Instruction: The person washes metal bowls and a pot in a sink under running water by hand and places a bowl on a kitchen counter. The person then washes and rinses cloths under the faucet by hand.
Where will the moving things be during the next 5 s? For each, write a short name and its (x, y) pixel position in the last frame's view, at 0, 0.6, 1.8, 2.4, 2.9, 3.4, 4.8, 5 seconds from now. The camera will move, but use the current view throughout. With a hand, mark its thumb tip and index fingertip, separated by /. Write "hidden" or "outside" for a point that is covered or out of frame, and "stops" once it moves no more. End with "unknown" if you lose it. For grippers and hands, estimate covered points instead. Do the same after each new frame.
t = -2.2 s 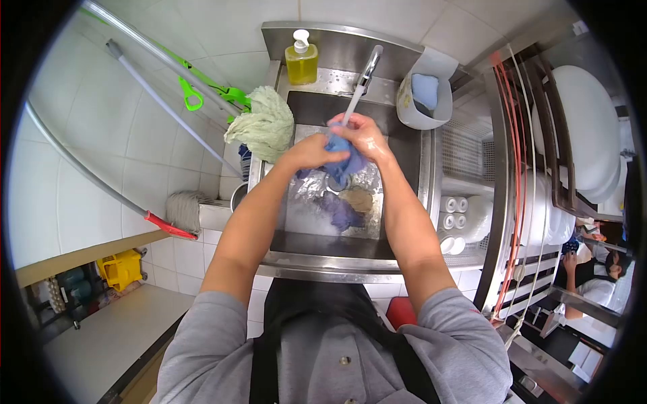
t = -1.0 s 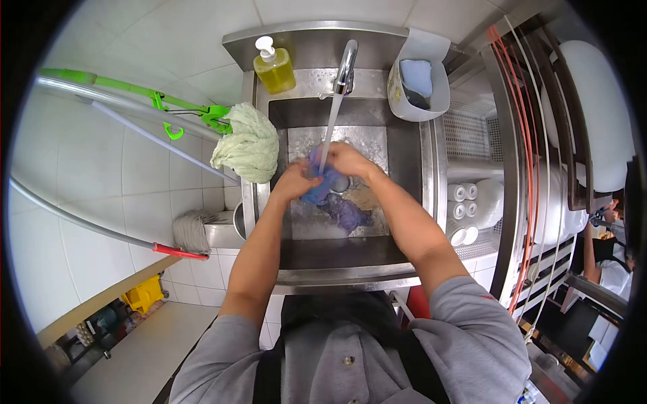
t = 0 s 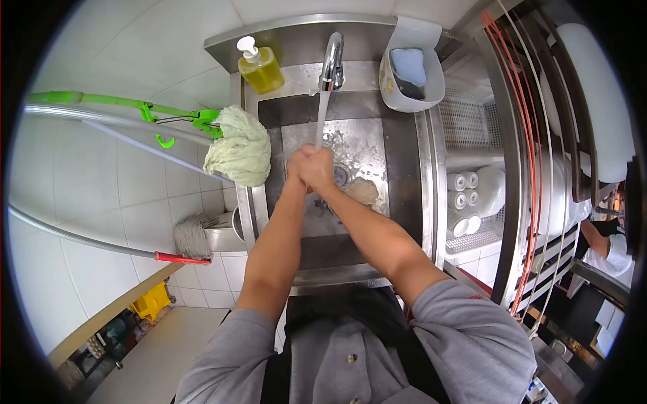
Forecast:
left hand: (309, 146)/(317, 149) (286, 155)/(297, 150) (297, 150)/(308, 150) (312, 177)/(302, 157) (318, 149)/(316, 152) (294, 141)/(309, 143) (306, 145)/(316, 149) (319, 147)/(319, 156)
right hand: (306, 146)/(307, 151) (329, 173)/(326, 165) (302, 146)/(304, 152) (305, 163)/(304, 155) (310, 138)/(309, 141) (313, 150)/(312, 146) (312, 143)/(315, 148) (325, 144)/(329, 149)

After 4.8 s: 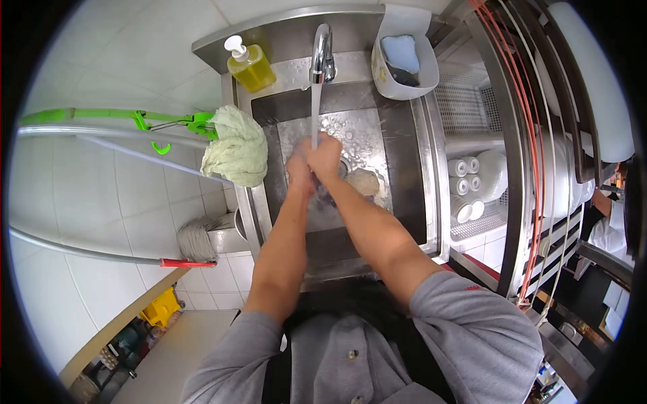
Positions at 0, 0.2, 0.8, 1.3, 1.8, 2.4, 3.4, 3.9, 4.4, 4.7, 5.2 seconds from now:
blue cloth: hidden (321, 160) (298, 153) (311, 142) (319, 138) hidden hidden (233, 119) (241, 129) (227, 127) (227, 127)
purple cloth: (323, 194) (323, 194) (323, 194) (323, 194) (323, 194) (323, 194) (323, 194) (323, 194) (323, 194) (289, 190) (245, 205)
left hand: (302, 140)/(313, 143) (315, 141)/(316, 150) (295, 153)/(290, 153) (318, 168)/(318, 153) (312, 138)/(324, 139) (330, 199)/(324, 189) (313, 212)/(311, 207) (220, 138)/(219, 119) (230, 139)/(233, 110) (298, 193)/(300, 180) (305, 164)/(313, 168)
right hand: (308, 138)/(312, 142) (322, 138)/(326, 142) (320, 160)/(314, 148) (313, 141)/(304, 132) (327, 176)/(315, 157) (327, 200)/(325, 187) (311, 198)/(312, 192) (227, 151)/(228, 130) (354, 196)/(357, 189) (347, 191)/(350, 190) (315, 176)/(314, 174)

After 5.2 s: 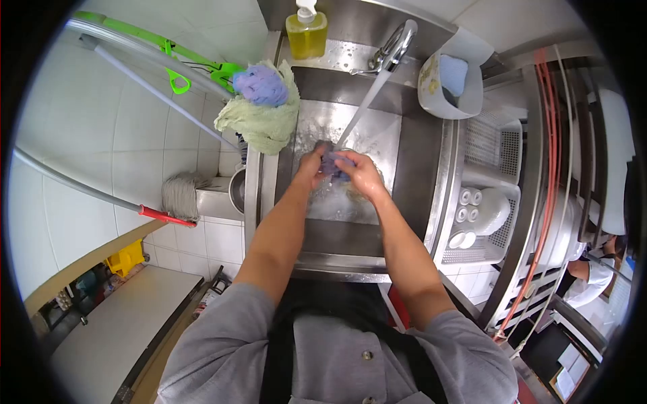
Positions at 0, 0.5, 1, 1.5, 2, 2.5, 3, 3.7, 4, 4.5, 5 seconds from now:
purple cloth: (335, 165) (357, 155) (334, 132) (369, 159) (404, 147) (401, 151) (399, 155) (385, 166) (405, 156) (384, 132) (384, 153)
chrome faucet spout: (402, 38) (402, 38) (402, 38) (402, 39) (426, 47) stops
left hand: (322, 147)/(327, 154) (348, 137)/(343, 141) (326, 111)/(341, 116) (376, 123)/(373, 126) (407, 116)/(403, 116) (383, 120)/(389, 126) (394, 126)/(394, 129) (382, 128)/(386, 137) (407, 135)/(397, 138) (361, 107)/(370, 109) (376, 128)/(385, 135)
right hand: (335, 162)/(334, 160) (348, 132)/(348, 128) (344, 110)/(341, 112) (424, 55)/(398, 55) (404, 124)/(396, 124) (386, 117)/(383, 122) (398, 142)/(391, 141) (390, 127)/(390, 133) (406, 135)/(407, 124) (393, 153)/(391, 146) (379, 129)/(381, 133)

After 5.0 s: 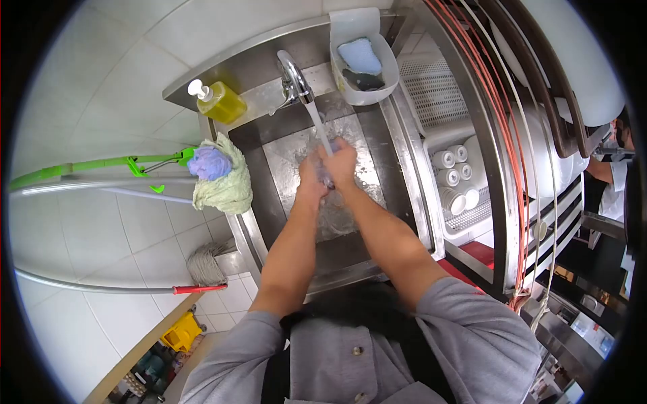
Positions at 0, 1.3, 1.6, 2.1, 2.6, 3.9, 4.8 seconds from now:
purple cloth: (326, 170) (334, 152) (327, 148) (323, 137) (326, 170) hidden (216, 188)
left hand: (317, 148)/(328, 149) (344, 175)/(345, 160) (320, 142)/(333, 137) (321, 137)/(335, 134) (340, 173)/(346, 173) (338, 212)/(338, 201) (214, 207)/(200, 181)
right hand: (317, 148)/(324, 149) (337, 156)/(330, 141) (334, 156)/(341, 151) (326, 138)/(329, 136) (343, 161)/(313, 145) (331, 203)/(334, 199) (278, 209)/(277, 191)

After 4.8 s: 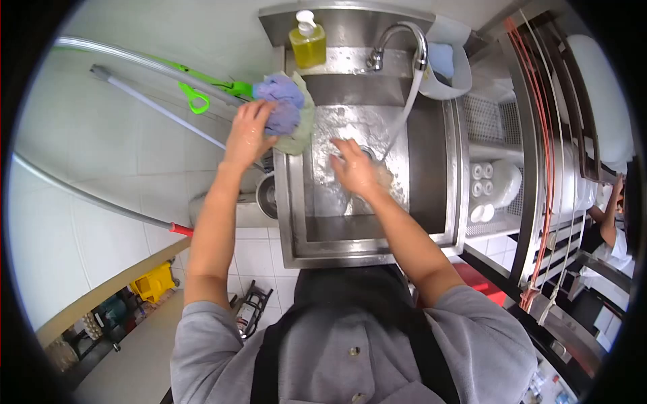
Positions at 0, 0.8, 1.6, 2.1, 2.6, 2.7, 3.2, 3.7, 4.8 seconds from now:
beige cloth: (382, 178) (371, 175) (400, 131) (398, 120) (398, 121) (398, 121) (399, 122) hidden (396, 143)
left hand: (273, 136)/(274, 102) (357, 188)/(357, 172) (403, 100)/(403, 105) (405, 95)/(407, 101) (380, 108)/(391, 112) (388, 107)/(399, 113) (401, 103)/(403, 108) (383, 103)/(395, 108) (402, 116)/(405, 124)
right hand: (336, 160)/(340, 143) (378, 156)/(377, 160) (408, 114)/(405, 114) (407, 104)/(402, 108) (395, 106)/(398, 115) (398, 102)/(402, 112) (406, 140)/(405, 122) (404, 105)/(401, 109) (407, 98)/(407, 104)

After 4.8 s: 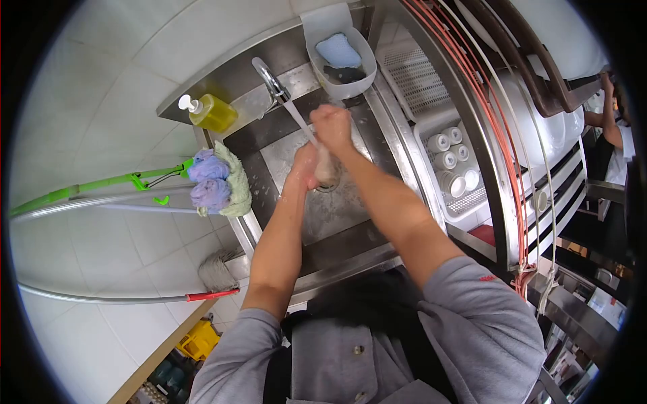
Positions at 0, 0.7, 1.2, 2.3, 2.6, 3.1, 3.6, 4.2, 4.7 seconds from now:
beige cloth: (326, 165) (340, 144) (315, 168) (324, 170) (315, 162) (299, 146) (320, 172) (301, 153) (321, 161)
left hand: (320, 136)/(330, 140) (300, 138)/(312, 138) (305, 160)/(295, 147) (306, 147)/(314, 148) (324, 157)/(319, 142) (264, 132)/(282, 128) (309, 136)/(323, 140) (273, 146)/(289, 136) (307, 134)/(320, 137)
right hand: (312, 118)/(316, 123) (300, 137)/(303, 141) (307, 153)/(311, 152) (309, 129)/(312, 129) (310, 157)/(309, 154) (326, 152)/(331, 149) (303, 126)/(310, 136) (320, 147)/(313, 142) (313, 132)/(315, 134)

